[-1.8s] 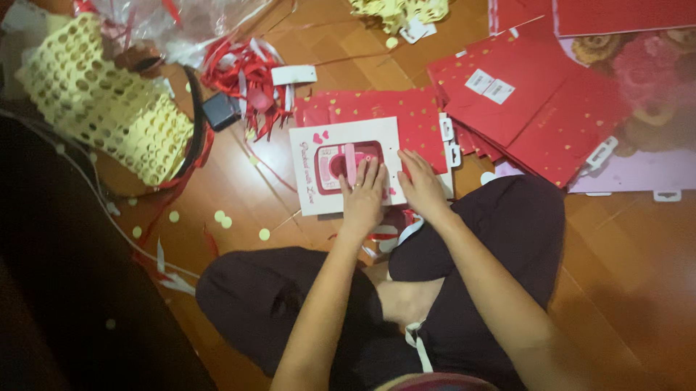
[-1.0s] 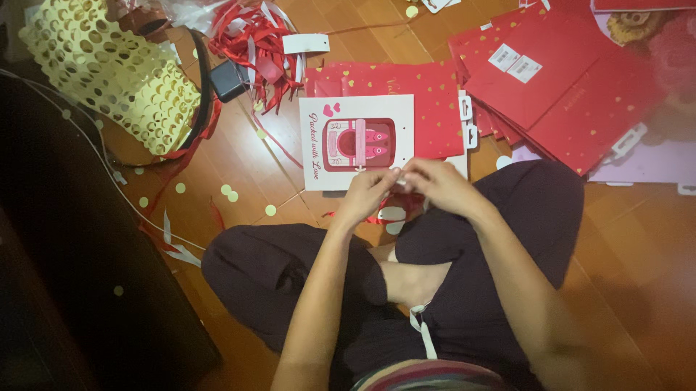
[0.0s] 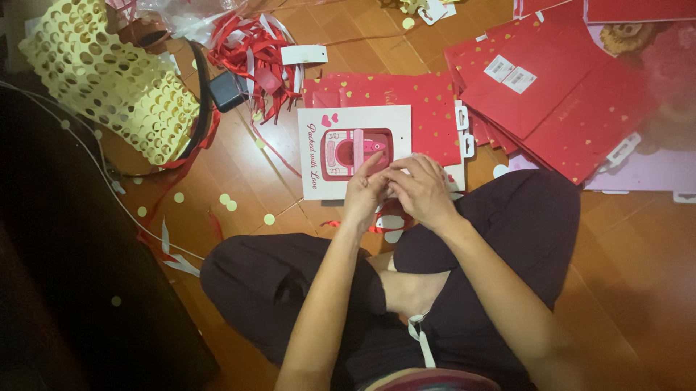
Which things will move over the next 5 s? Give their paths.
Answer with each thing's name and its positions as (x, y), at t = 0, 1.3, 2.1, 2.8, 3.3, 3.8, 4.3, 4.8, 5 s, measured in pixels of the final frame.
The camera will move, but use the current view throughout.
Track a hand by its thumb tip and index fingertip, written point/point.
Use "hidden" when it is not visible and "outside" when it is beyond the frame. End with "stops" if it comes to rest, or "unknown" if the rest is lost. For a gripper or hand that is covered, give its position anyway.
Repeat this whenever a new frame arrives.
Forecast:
white ribbon handle: (388, 179) (410, 168) (394, 174) (435, 154) (454, 170) (455, 165) (456, 168) (455, 172) (453, 173)
red gift tag: hidden hidden hidden hidden hidden (390, 203) (390, 204) (388, 186) (390, 163)
left hand: (385, 174)/(380, 152) (385, 177)/(387, 172) (386, 177)/(389, 164) (387, 164)/(386, 164) (372, 208)/(374, 200) (379, 227)/(380, 206) (385, 215)/(379, 199) (380, 193)/(372, 193) (378, 169)/(375, 167)
right hand: (394, 184)/(389, 173) (402, 170)/(404, 166) (397, 173)/(402, 172) (394, 172)/(395, 152) (401, 152)/(402, 149) (406, 148)/(408, 143) (404, 152)/(406, 149) (401, 155)/(401, 149) (402, 159)/(398, 152)

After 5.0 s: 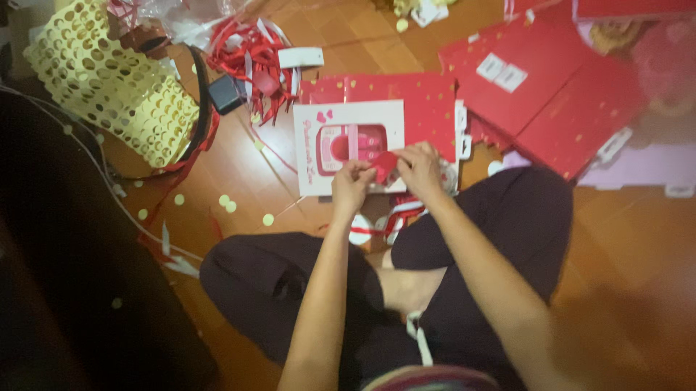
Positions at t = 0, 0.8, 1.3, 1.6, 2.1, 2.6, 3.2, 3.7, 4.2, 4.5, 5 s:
white 'Packed with Love' gift bag: (350, 148) (344, 154) (347, 152) (349, 155) (348, 156) (350, 157) (351, 159) (352, 160) (348, 161) (345, 169) (355, 172)
white ribbon handle: (446, 173) (441, 176) (388, 165) (360, 156) (356, 161) (362, 163) (390, 178) (389, 183) (389, 184) (386, 190) (378, 190)
red gift tag: (384, 165) (383, 171) (386, 177) hidden hidden hidden (375, 181) stops
left hand: (373, 172)/(369, 170) (382, 163)/(376, 162) (382, 164)/(382, 162) (327, 151)/(329, 150) (312, 147)/(318, 143) (323, 143)/(321, 137) (377, 147)/(378, 142) (384, 150)/(384, 147) (382, 149)/(377, 148) (384, 155)/(377, 149) (375, 150)/(385, 157)
right hand: (396, 161)/(392, 155) (390, 166)/(387, 157) (392, 170)/(390, 163) (394, 172)/(393, 168) (398, 176)/(393, 174) (395, 175)/(397, 176) (407, 159)/(410, 148) (399, 162)/(404, 151) (397, 164)/(399, 141) (399, 168)/(394, 151) (405, 160)/(404, 157)

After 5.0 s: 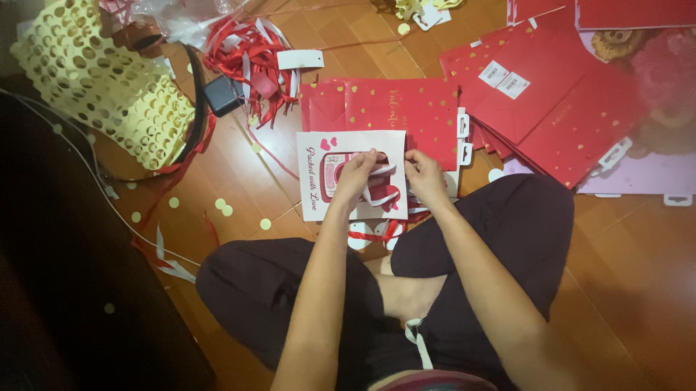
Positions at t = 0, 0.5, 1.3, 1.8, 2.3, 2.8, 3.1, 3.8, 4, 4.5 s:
white 'Packed with Love' gift bag: (352, 175) (353, 175) (355, 174) (353, 173) (347, 173) (368, 178) (358, 182) (341, 150) (353, 156) (348, 161)
white ribbon handle: (375, 193) (388, 172) (430, 143) (429, 155) (400, 198) (385, 193) (370, 189) hidden hidden hidden
left hand: (373, 152)/(383, 160) (364, 152)/(379, 142) (351, 151)/(371, 150) (413, 196)/(394, 179) (389, 187)/(381, 192) (401, 211)/(389, 209) (359, 207)/(347, 202) (322, 164)/(320, 153) (384, 166)/(374, 148) (397, 168)/(379, 151)
right hand: (403, 163)/(402, 161) (409, 159)/(405, 158) (474, 136)/(470, 132) (461, 135)/(454, 133) (405, 174)/(398, 163) (395, 194)/(387, 188) (403, 202)/(384, 165) (399, 148)/(399, 148) (402, 152)/(394, 149) (408, 166)/(406, 158)

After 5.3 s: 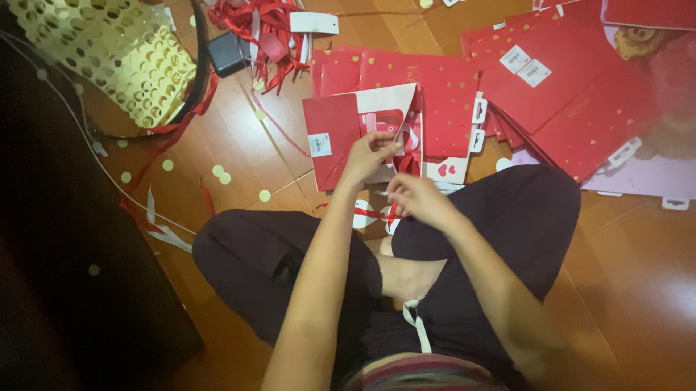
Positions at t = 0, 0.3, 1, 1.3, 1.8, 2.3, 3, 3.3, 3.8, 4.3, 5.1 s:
white 'Packed with Love' gift bag: (361, 138) (362, 136) (365, 136) (370, 137) (370, 138) (372, 138) (371, 138) (373, 137) (372, 140) (369, 145) (369, 157)
white ribbon handle: (394, 212) (416, 141) (408, 150) (414, 153) (446, 163) (376, 138) (377, 135) (378, 130) (373, 148) (390, 164) (396, 175)
left hand: (398, 147)/(394, 138) (392, 143)/(391, 147) (391, 144)/(396, 148) (394, 150)/(400, 145) (393, 152)/(394, 152) (321, 124)/(325, 124) (329, 104)/(336, 97) (330, 110)/(331, 104) (334, 112)/(338, 109) (395, 120)/(395, 109) (407, 132)/(398, 133)
right hand: (394, 194)/(393, 193) (420, 142)/(420, 138) (402, 152)/(405, 148) (404, 153)/(408, 151) (403, 156)/(405, 142) (411, 154)/(412, 146) (414, 149)/(411, 149) (418, 147)/(417, 149) (416, 146)/(409, 160) (421, 145)/(426, 130) (419, 150)/(416, 135)

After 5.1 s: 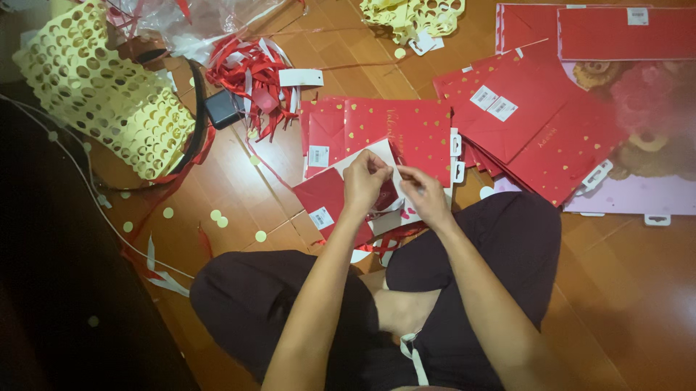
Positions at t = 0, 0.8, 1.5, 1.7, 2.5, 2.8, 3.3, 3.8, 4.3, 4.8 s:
white 'Packed with Love' gift bag: (356, 193) (370, 195) (371, 196) (372, 195) (372, 194) (363, 198) (394, 206) (420, 207) (422, 193) (561, 119)
white ribbon handle: (383, 209) (376, 194) (409, 178) (439, 160) (438, 151) (418, 168) (412, 177) (417, 206) (422, 214) hidden
left hand: (389, 168)/(381, 169) (363, 167)/(371, 166) (367, 169)/(376, 168) (367, 169)/(376, 168) (369, 170)/(377, 168) (384, 175)/(385, 161) (381, 183)/(379, 175) (396, 204)/(395, 195) (396, 196)/(391, 187) (396, 173)/(403, 156)
right hand: (403, 183)/(399, 169) (412, 174)/(408, 172) (450, 158)/(447, 159) (468, 155)/(465, 153) (417, 177)/(422, 163) (402, 185)/(401, 174) (416, 195)/(406, 182) (403, 233)/(415, 228) (426, 235)/(454, 177) (571, 155)/(600, 138)

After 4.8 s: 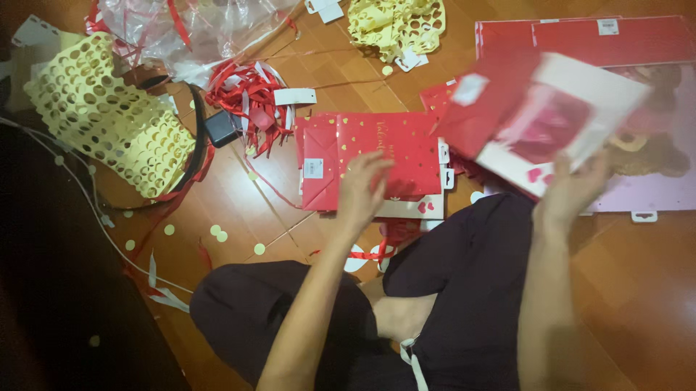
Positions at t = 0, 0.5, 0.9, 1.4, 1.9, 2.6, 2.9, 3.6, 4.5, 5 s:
white 'Packed with Love' gift bag: (541, 122) (536, 135) stops
red 'Happy Valentine's Day' gift bag: (388, 155) (391, 154) (363, 154) (331, 153) (334, 155) (324, 163) (324, 163) (324, 163) (333, 161) (332, 162)
white gift bag with pink hearts: (408, 206) (405, 207) (378, 209) (331, 207) (334, 208) (329, 216) stops
red ribbon handle: hidden hidden (361, 251) (361, 251) (361, 247) (412, 172) (427, 163) (408, 160) (383, 177) (378, 189)
left hand: (387, 179)/(393, 162) (410, 217)/(413, 170) (386, 220)/(369, 163) (394, 214)/(383, 166) (388, 200)/(384, 168) (399, 173)/(403, 168) (408, 176)/(411, 169) (383, 166)/(388, 159) (380, 181)/(363, 162) (386, 187)/(363, 160)
right hand: (553, 156)/(579, 138) (433, 171)/(465, 145) (400, 181)/(421, 154) (395, 178)/(396, 162) (368, 258)/(363, 244) (416, 171)/(418, 173) (435, 155)/(437, 154) (402, 183)/(402, 173) (386, 178)/(387, 177) (390, 190)/(387, 189)

